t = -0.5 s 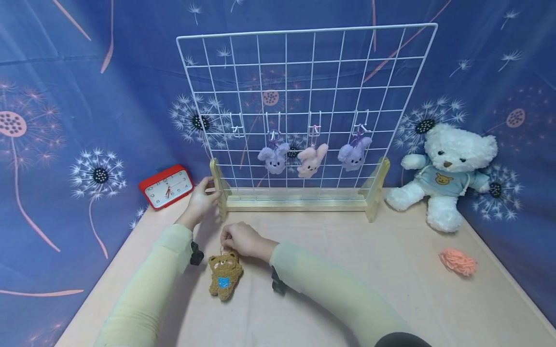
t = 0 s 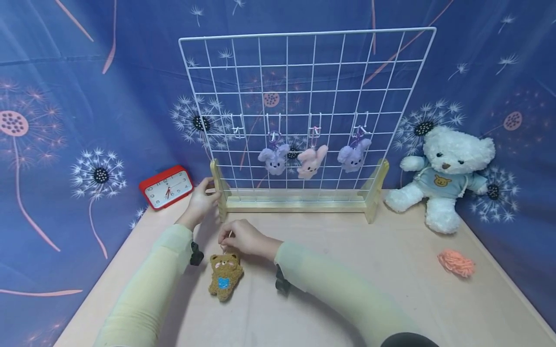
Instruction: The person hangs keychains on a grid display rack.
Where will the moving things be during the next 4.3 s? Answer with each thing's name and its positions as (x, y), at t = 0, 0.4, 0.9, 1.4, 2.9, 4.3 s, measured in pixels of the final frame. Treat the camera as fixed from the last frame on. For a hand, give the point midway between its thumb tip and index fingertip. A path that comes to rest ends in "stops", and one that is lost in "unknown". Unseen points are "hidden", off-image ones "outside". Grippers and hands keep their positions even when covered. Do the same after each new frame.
brown plush bear keychain: (226, 276) (227, 277) (234, 263) (241, 229) (239, 180) (237, 163)
right hand: (225, 246) (222, 242) (224, 233) (231, 211) (233, 142) (237, 128)

